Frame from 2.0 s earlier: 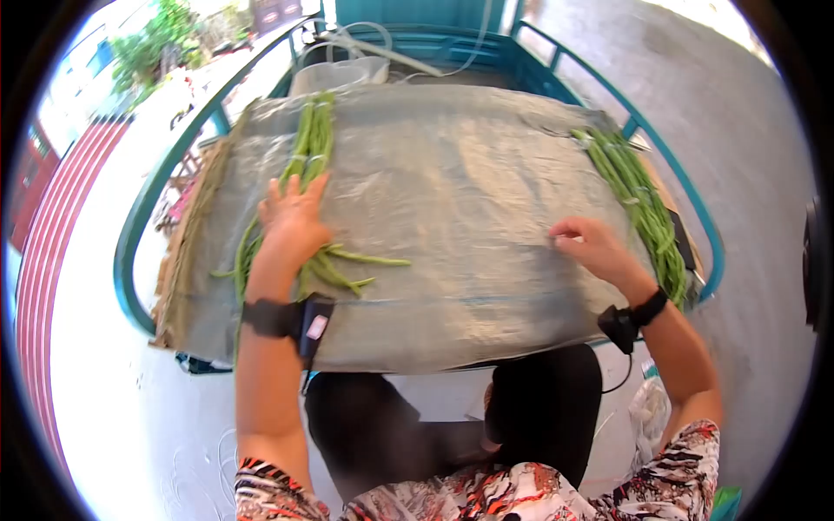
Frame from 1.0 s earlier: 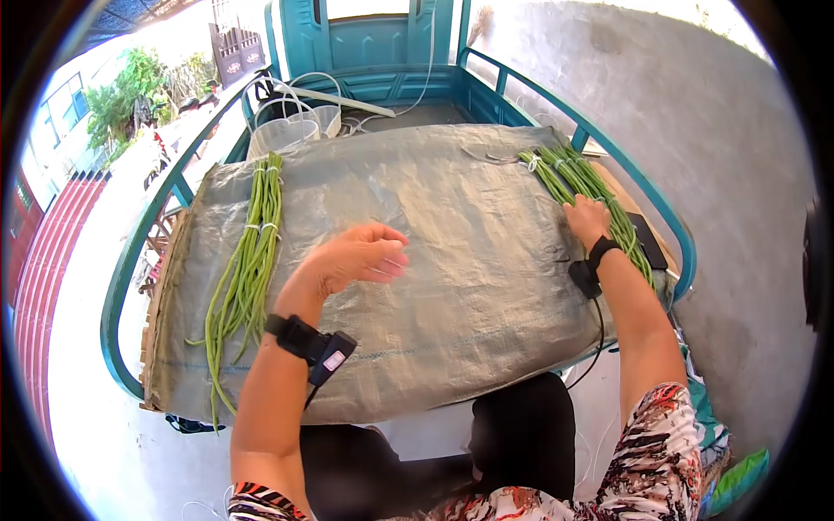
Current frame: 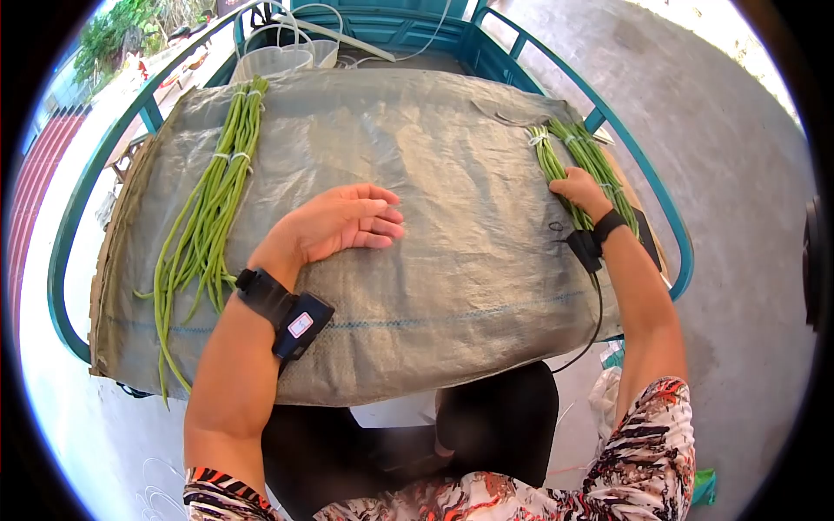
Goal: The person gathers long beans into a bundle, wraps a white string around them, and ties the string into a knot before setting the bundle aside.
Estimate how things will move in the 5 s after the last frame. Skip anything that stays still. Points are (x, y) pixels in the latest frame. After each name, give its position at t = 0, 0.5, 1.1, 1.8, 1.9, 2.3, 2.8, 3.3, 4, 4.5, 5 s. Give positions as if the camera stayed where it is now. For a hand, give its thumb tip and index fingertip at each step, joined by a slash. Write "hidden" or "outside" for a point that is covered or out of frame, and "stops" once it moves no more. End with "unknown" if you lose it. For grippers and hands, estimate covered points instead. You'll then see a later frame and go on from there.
bunch of long green beans: (573, 206) (535, 203) (479, 200) stops
white string tie: (538, 138) (505, 139) (466, 137) (468, 131) (464, 131) hidden hidden hidden hidden hidden hidden
left hand: (384, 203)/(396, 202) (383, 203)/(395, 201) (383, 205)/(395, 204) (381, 207)/(395, 205) (381, 206)/(395, 205) (380, 208)/(393, 205) (384, 203)/(394, 202) (358, 170)/(377, 182) (344, 168)/(369, 171) stops
right hand: (552, 186)/(567, 188) (514, 172)/(513, 176) (486, 128)/(482, 125) (486, 95)/(493, 101) (497, 74)/(490, 83) (573, 50)/(579, 52) (479, 168)/(485, 161) (385, 215)/(392, 215) (479, 189)/(487, 180) (475, 186)/(486, 185) (407, 243)/(408, 231)

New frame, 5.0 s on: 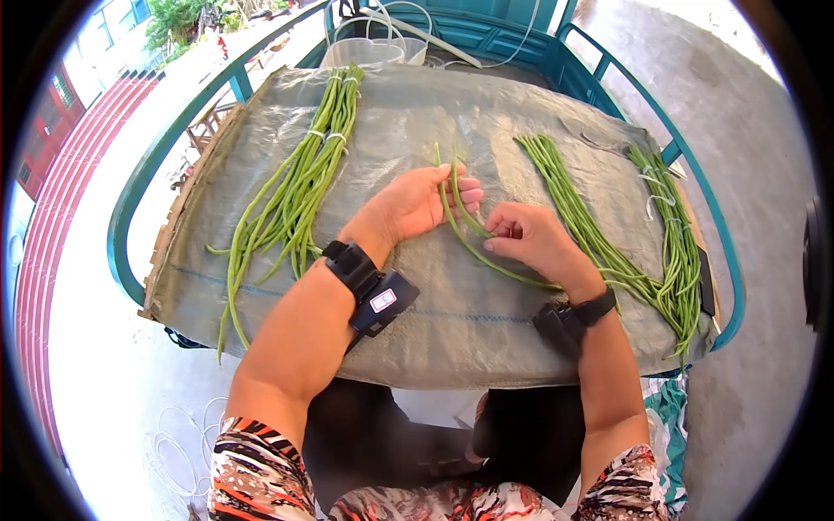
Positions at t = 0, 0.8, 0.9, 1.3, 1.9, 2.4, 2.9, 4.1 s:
bunch of long green beans: (576, 219) (576, 219) (576, 219) (576, 219) (467, 235) stops
right hand: (496, 244)/(498, 233) (567, 204)/(577, 195) (564, 205)/(575, 198) (564, 197)/(569, 191) (493, 236)/(488, 217) (493, 242)/(488, 227) (560, 194)/(556, 181) (477, 198)/(471, 192)

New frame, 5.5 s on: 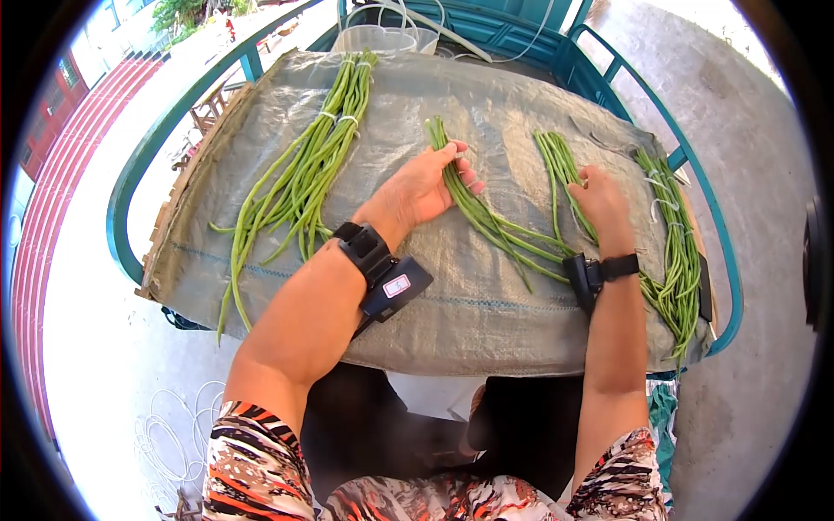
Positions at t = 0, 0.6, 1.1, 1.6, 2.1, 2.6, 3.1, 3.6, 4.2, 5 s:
right hand: (576, 185)/(583, 180) (578, 185)/(581, 189) (578, 154)/(581, 148) (488, 204)/(492, 194) (490, 209)/(491, 199) (560, 162)/(563, 158) (581, 187)/(586, 191) (503, 183)/(508, 182) (500, 211)/(504, 209) (500, 210)/(501, 208)

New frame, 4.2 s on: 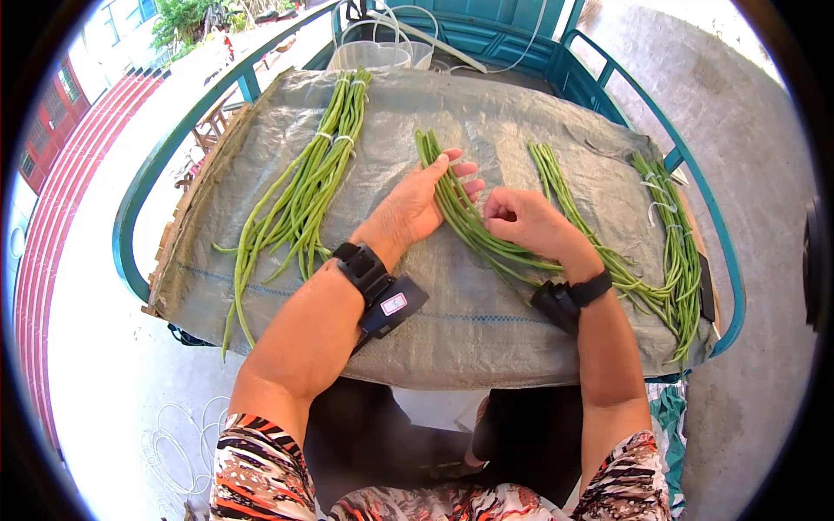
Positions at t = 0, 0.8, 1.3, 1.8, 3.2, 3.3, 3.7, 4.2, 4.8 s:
left hand: (442, 155)/(460, 156) (444, 153)/(452, 164) (441, 158)/(456, 162) (444, 158)/(459, 163) (446, 143)/(445, 167) (445, 145)/(446, 166) (438, 146)/(445, 165) (442, 150)/(449, 164) (445, 149)/(460, 154)
right hand: (493, 225)/(497, 223) (493, 224)/(495, 222) (567, 195)/(573, 195) (562, 191)/(570, 194) (482, 226)/(487, 215) (482, 228)/(487, 216) (483, 228)/(487, 222) (557, 203)/(566, 198) (499, 186)/(505, 176)

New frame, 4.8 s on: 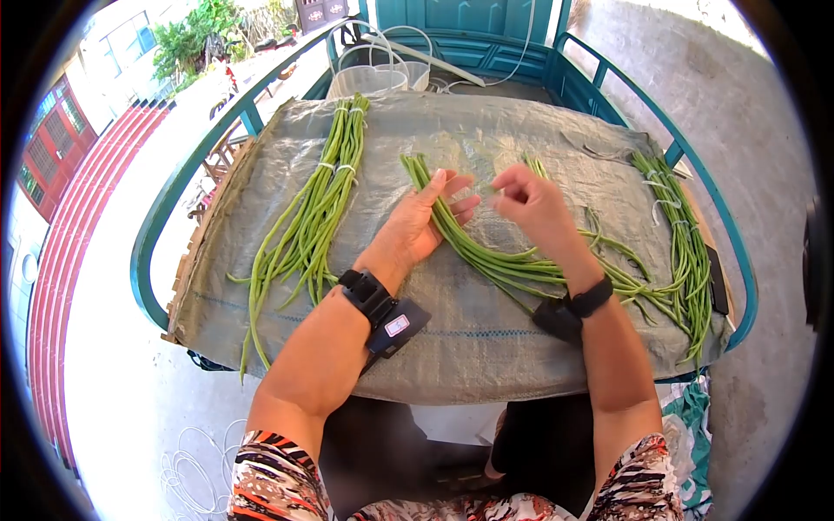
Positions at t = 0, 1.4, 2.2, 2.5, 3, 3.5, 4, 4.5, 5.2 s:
bunch of long green beans: (472, 253) (472, 253) (474, 253) (474, 251) (474, 250) (474, 246) (484, 253) (491, 258) (475, 253)
left hand: (439, 171)/(455, 175) (441, 179)/(450, 185) (439, 176)/(453, 178) (439, 175)/(449, 180) (440, 172)/(448, 179) (437, 170)/(444, 183) (427, 170)/(429, 182) (428, 173)/(431, 184) (432, 169)/(435, 185)
right hand: (494, 203)/(500, 193) (558, 195)/(565, 193) (485, 239)/(485, 227) (488, 234)/(480, 217) (487, 236)/(476, 217) (486, 232)/(482, 222) (587, 217)/(587, 207) (658, 241)/(641, 235) (520, 191)/(526, 191)

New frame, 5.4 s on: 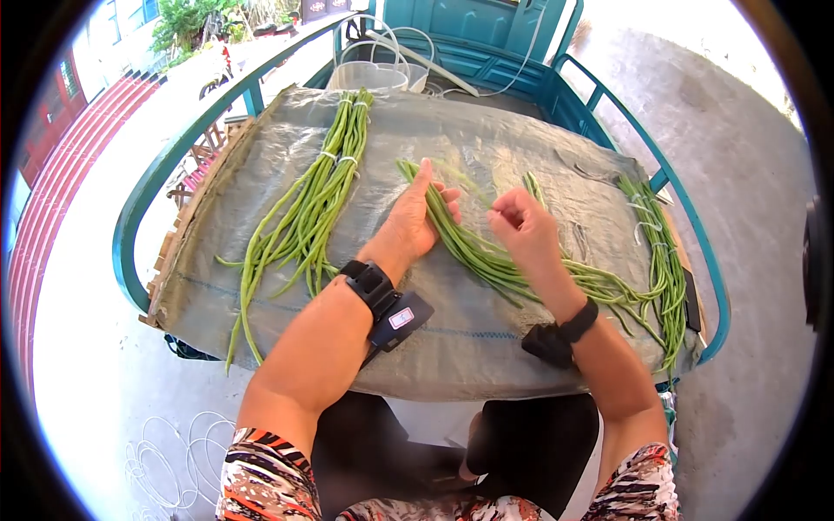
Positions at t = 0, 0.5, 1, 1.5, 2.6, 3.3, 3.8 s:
left hand: (434, 164)/(440, 184) (441, 170)/(443, 180) (443, 173)/(443, 182) (440, 172)/(441, 181) (445, 170)/(446, 181) (442, 163)/(449, 178) (441, 160)/(457, 166)
right hand: (492, 218)/(498, 214) (484, 255)/(482, 240) (487, 256)/(484, 243) (550, 213)/(555, 210) (549, 194)/(549, 189) (489, 222)/(488, 220) (487, 226)/(491, 221)

